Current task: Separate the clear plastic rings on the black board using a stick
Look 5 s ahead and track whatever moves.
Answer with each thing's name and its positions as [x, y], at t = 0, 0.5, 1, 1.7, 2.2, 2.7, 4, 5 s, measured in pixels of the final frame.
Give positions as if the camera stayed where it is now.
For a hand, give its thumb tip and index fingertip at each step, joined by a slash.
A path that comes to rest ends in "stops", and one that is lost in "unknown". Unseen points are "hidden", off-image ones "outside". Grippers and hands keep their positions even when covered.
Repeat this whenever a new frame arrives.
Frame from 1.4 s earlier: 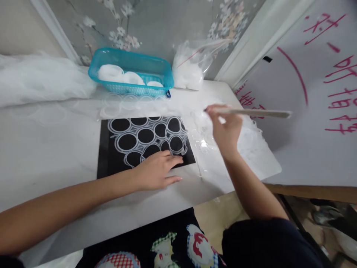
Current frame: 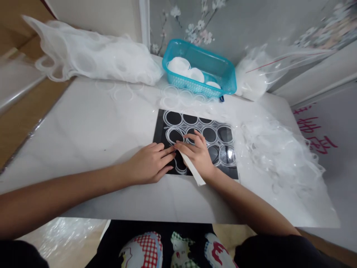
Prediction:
white stick tool: [190, 165] [229, 135] [220, 141] [249, 140] [234, 140] [276, 130] [265, 140] [303, 110]
left hand: [173, 166]/[176, 154] [189, 166]/[188, 152] [191, 167]/[190, 152] [197, 169]/[199, 154] [204, 169]/[204, 150] [211, 171]/[207, 153] [229, 166]/[229, 146] [225, 163]/[223, 148]
right hand: [182, 141]/[176, 142] [201, 138]/[198, 140] [195, 143]/[192, 143] [224, 133]/[219, 135] [209, 142]/[206, 143] [252, 120]/[243, 121] [238, 138]/[233, 141] [274, 110]/[266, 113]

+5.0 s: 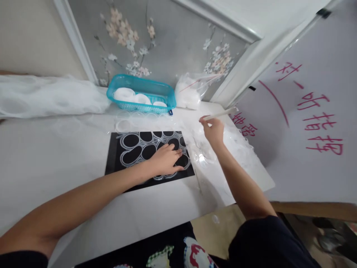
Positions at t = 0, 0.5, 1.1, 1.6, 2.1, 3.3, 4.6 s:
white stick tool: [218, 115] [216, 127] [209, 138] [210, 142] [210, 140] hidden hidden
clear plastic sheet of joined rings: [153, 150] [153, 150] [150, 158] [148, 159] [149, 160] [142, 154] [128, 193]
left hand: [184, 168]/[182, 155] [176, 164]/[173, 161] [176, 146]/[178, 144] [176, 147]/[176, 146] [176, 148]/[176, 148] [156, 123]/[148, 132] unknown
right hand: [203, 118]/[201, 121] [197, 129]/[195, 131] [190, 139]/[188, 143] [189, 141]/[187, 145] [192, 138]/[189, 141] [161, 134]/[157, 135] unknown

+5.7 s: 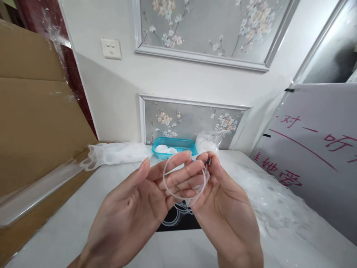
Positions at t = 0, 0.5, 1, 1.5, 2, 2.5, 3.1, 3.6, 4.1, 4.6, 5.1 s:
white stick tool: [209, 161] [207, 160] [216, 159] [198, 150] [187, 165] [175, 182] stops
bunch of clear plastic rings: [187, 180] [184, 179] [190, 176] [173, 152] [166, 155] [166, 157] [181, 161] [184, 172] [175, 164] stops
left hand: [148, 156]/[183, 158] [146, 149]/[179, 151] [181, 172]/[178, 155] [172, 152]/[168, 158] [168, 149]/[161, 154] [171, 151]/[167, 163] [177, 170]/[177, 187] [174, 173]/[182, 195] [166, 174]/[179, 164] [171, 164]/[171, 150] [171, 165]/[169, 154]
right hand: [212, 156]/[211, 157] [211, 155]/[213, 154] [220, 151]/[217, 158] [186, 144]/[185, 146] [173, 154]/[170, 156] [166, 159]/[162, 160] [182, 165]/[175, 143] [188, 166]/[180, 152] [175, 178]/[170, 188] [167, 178]/[161, 179] [169, 177]/[164, 179]

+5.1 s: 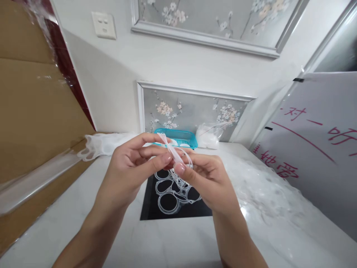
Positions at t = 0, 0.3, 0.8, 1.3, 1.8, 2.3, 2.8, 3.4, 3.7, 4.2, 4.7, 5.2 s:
bunch of clear plastic rings: [176, 153] [175, 148] [174, 153] [179, 154] [172, 155] [178, 155] [180, 157] [181, 161] [179, 163] [181, 159] stops
left hand: [173, 154]/[170, 143] [171, 151]/[166, 139] [169, 144]/[165, 138] [179, 153]/[167, 144] [172, 152]/[172, 131] [181, 171]/[176, 128] [184, 178]/[175, 124] [183, 179]/[178, 126] [184, 175]/[178, 127] [182, 167]/[176, 125] [180, 169]/[176, 123] [180, 166]/[176, 122]
right hand: [170, 168]/[165, 170] [179, 156]/[168, 158] [186, 144]/[173, 149] [189, 141]/[167, 149] [183, 148]/[159, 171] [249, 147]/[168, 138] [228, 170]/[167, 140] [190, 167]/[176, 149] [181, 157]/[171, 172] [189, 152]/[183, 172] [189, 155]/[183, 175] [188, 158]/[185, 172]

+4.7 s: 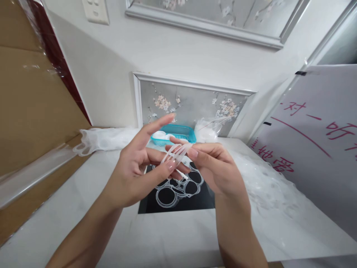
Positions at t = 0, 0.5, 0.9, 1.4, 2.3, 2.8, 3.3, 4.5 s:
bunch of clear plastic rings: [177, 154] [178, 154] [178, 156] [178, 157] [176, 156] [178, 160] [173, 164] [165, 171]
left hand: [177, 164]/[173, 115] [177, 160]/[173, 114] [169, 156]/[176, 118] [167, 160]/[178, 121] [182, 162]/[187, 124] [179, 162]/[188, 124] [172, 164]/[180, 118] [171, 167]/[178, 120]
right hand: [186, 149]/[180, 169] [185, 152]/[181, 166] [186, 154]/[183, 159] [191, 158]/[184, 161] [182, 153]/[181, 167] [181, 154]/[181, 173] [189, 224]/[160, 187] [154, 242]/[153, 202]

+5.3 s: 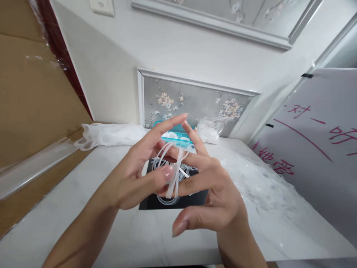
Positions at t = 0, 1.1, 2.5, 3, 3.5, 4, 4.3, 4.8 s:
bunch of clear plastic rings: [172, 170] [171, 170] [175, 146] [174, 137] [195, 136] [184, 137] [181, 137] [181, 140]
left hand: [178, 166]/[188, 117] [178, 165]/[186, 118] [178, 151]/[188, 118] [186, 147]/[179, 114] [186, 157]/[190, 126] [151, 143]/[150, 140] [148, 144]/[144, 137] [143, 144]/[136, 137]
right hand: [162, 238]/[160, 202] [160, 239]/[158, 203] [160, 180]/[160, 170] [174, 142]/[163, 132] [200, 124]/[191, 124] unknown

